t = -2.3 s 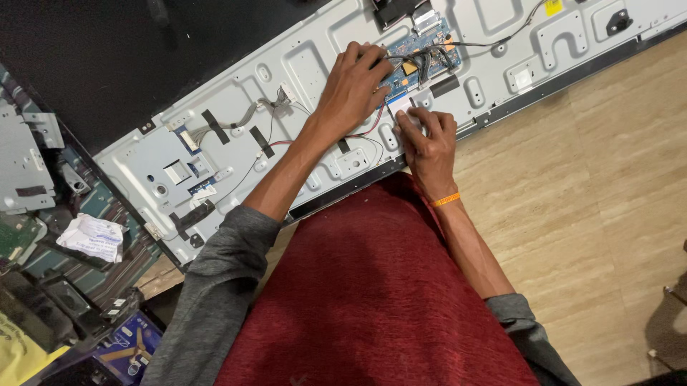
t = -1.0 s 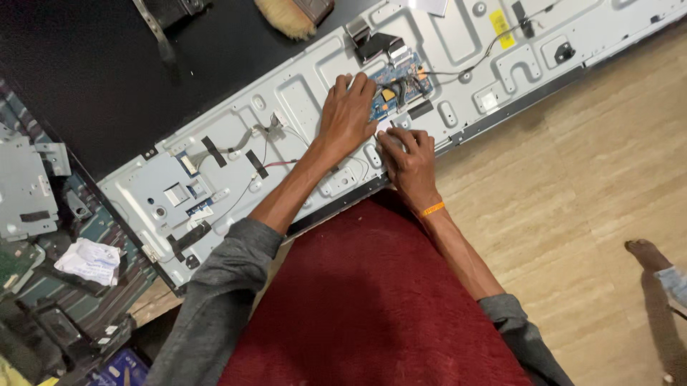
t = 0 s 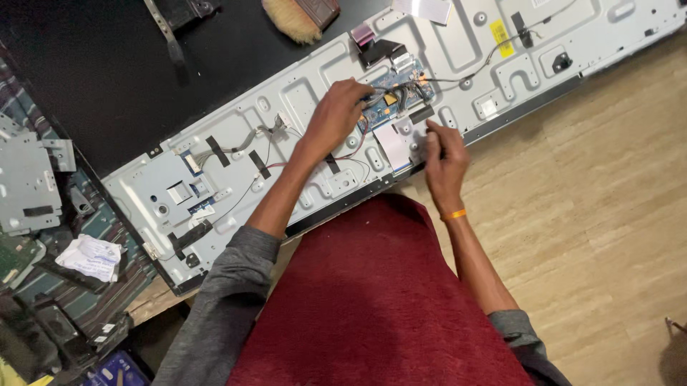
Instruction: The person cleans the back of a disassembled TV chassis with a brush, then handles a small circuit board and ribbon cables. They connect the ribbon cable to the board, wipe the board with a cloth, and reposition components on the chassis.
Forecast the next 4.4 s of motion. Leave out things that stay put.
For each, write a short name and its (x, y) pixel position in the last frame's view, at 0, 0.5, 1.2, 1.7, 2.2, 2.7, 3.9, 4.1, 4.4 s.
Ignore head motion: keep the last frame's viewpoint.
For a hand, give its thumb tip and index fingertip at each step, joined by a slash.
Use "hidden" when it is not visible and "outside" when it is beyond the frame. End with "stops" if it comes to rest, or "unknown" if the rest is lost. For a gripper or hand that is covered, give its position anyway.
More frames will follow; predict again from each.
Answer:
white ribbon cable with blue ends: (423, 9) (423, 9) outside (475, 77) (476, 103) (470, 114) (461, 123) stops
small blue circuit board: (394, 94) (399, 80) (393, 73) (411, 84) stops
left hand: (364, 111)/(370, 92) (362, 94)/(358, 76) (379, 100)/(371, 84) (437, 167)/(432, 140) (439, 162)/(438, 148) (441, 162)/(441, 149) (446, 162)/(442, 152) stops
right hand: (429, 134)/(425, 121) (469, 103)/(468, 94) outside (467, 90)/(471, 92) (458, 111)/(470, 112) (454, 117)/(458, 113) (450, 122)/(451, 113) (451, 122)/(455, 114) (453, 130)/(451, 118)

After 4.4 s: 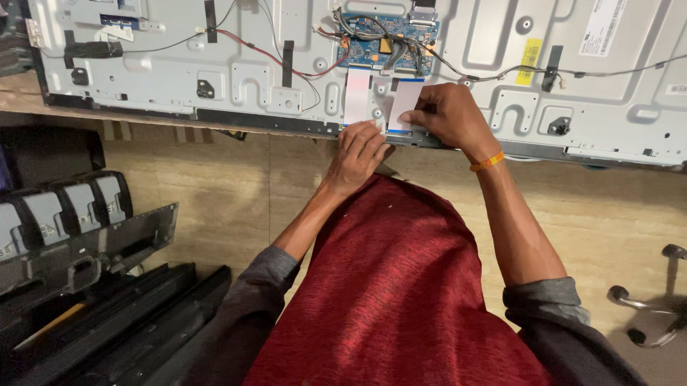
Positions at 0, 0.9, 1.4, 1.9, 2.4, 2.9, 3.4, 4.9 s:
white ribbon cable with blue ends: (405, 106) (405, 106) (401, 106) (401, 101) (394, 99) (394, 99) (394, 99) (382, 102)
left hand: (387, 147)/(384, 136) (387, 147)/(386, 136) (376, 146)/(391, 136) (370, 146)/(391, 132) (361, 135)/(363, 123) (347, 141)/(348, 128) (340, 135)/(342, 123) (384, 58)/(396, 33)
right hand: (404, 117)/(408, 104) (405, 118)/(415, 113) (404, 117)/(419, 109) (402, 118)/(417, 109) (438, 267)/(472, 261) (417, 360)/(404, 346) (366, 364)/(350, 336) (368, 106)/(392, 93)

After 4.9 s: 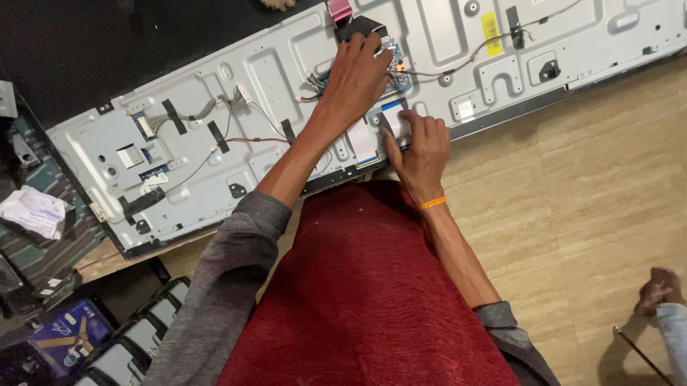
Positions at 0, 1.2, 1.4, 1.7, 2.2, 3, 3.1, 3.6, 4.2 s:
left hand: (383, 80)/(386, 56) (388, 99)/(396, 65) (387, 100)/(396, 64) (381, 92)/(389, 62) (380, 67)/(386, 55) stops

